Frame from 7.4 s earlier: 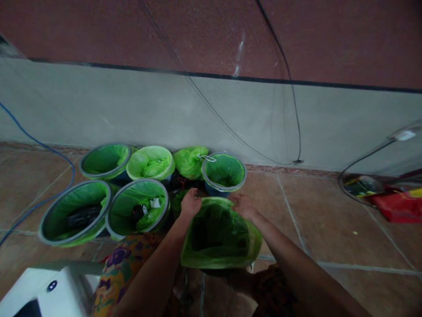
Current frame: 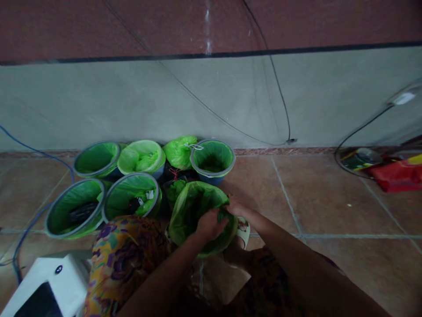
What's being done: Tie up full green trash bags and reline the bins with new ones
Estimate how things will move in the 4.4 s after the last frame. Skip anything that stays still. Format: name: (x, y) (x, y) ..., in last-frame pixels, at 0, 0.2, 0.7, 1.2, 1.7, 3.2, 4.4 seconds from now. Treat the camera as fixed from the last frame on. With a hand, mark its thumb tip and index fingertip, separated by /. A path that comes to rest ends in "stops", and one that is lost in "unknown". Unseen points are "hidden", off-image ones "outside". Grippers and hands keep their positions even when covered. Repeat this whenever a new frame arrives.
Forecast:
green trash bag: (200, 214) (206, 222) (206, 224) (206, 223) (204, 222) (205, 221) (211, 219)
left hand: (225, 219)/(221, 213) (207, 184)/(207, 181) (209, 188)/(207, 189) (196, 188)/(198, 175) (182, 185)/(185, 191) (189, 192)/(192, 187) (191, 191)/(191, 184)

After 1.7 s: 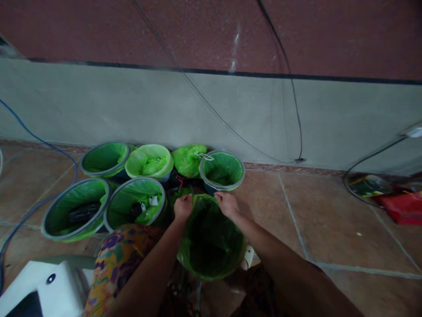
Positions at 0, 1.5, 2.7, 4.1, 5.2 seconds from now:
green trash bag: (211, 238) (212, 237) (219, 236) (222, 232) (222, 235)
dark purple plastic bin: (211, 242) (211, 240) (217, 238) (221, 236) (222, 238)
left hand: (191, 196)/(193, 201) (197, 203)/(200, 198) (199, 203)/(200, 195) (203, 206)/(197, 194) (203, 204)/(200, 204)
right hand: (216, 196)/(214, 197) (205, 197)/(202, 196) (233, 210)/(233, 202) (240, 207)/(241, 208) (230, 201)/(229, 199)

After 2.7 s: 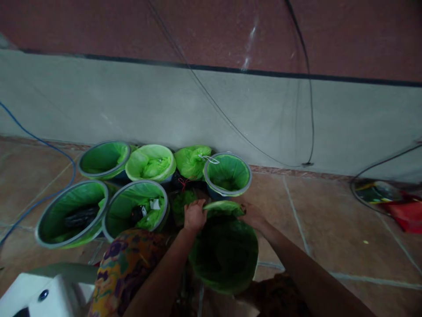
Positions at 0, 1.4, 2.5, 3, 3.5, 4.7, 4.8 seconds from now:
left hand: (204, 210)/(204, 201) (207, 214)/(202, 200) (208, 212)/(204, 211) (198, 235)/(198, 230) (201, 212)/(197, 200) (204, 213)/(206, 207) (211, 205)/(211, 198)
right hand: (239, 218)/(238, 209) (247, 216)/(247, 216) (236, 209)/(235, 206) (228, 205)/(225, 206) (234, 207)/(234, 205) (229, 204)/(225, 204) (229, 203)/(226, 200)

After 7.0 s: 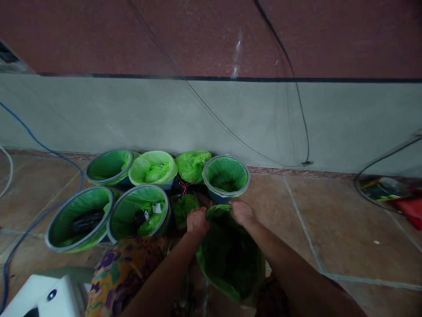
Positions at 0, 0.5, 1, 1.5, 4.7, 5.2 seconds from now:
green trash bag: (230, 254) (229, 253) (229, 251) (222, 242) (223, 253) (222, 256)
dark purple plastic bin: (230, 257) (229, 256) (229, 255) (222, 246) (223, 257) (223, 259)
left hand: (207, 221)/(206, 213) (213, 209)/(211, 211) (211, 216)/(206, 199) (201, 210)/(200, 201) (186, 228)/(176, 221) unknown
right hand: (231, 211)/(228, 207) (221, 206)/(220, 210) (227, 208)/(226, 210) (243, 221)/(244, 219) (232, 213)/(228, 206) (194, 221)/(192, 223)

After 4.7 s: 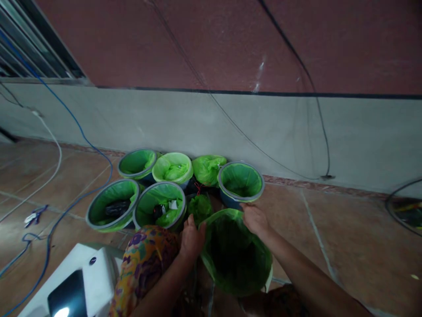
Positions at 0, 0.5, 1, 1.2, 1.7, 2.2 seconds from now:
right hand: (246, 216)/(242, 209) (209, 219)/(207, 220) (218, 217)/(215, 219) (219, 216)/(216, 218) (205, 229)/(202, 219) (213, 225)/(206, 219)

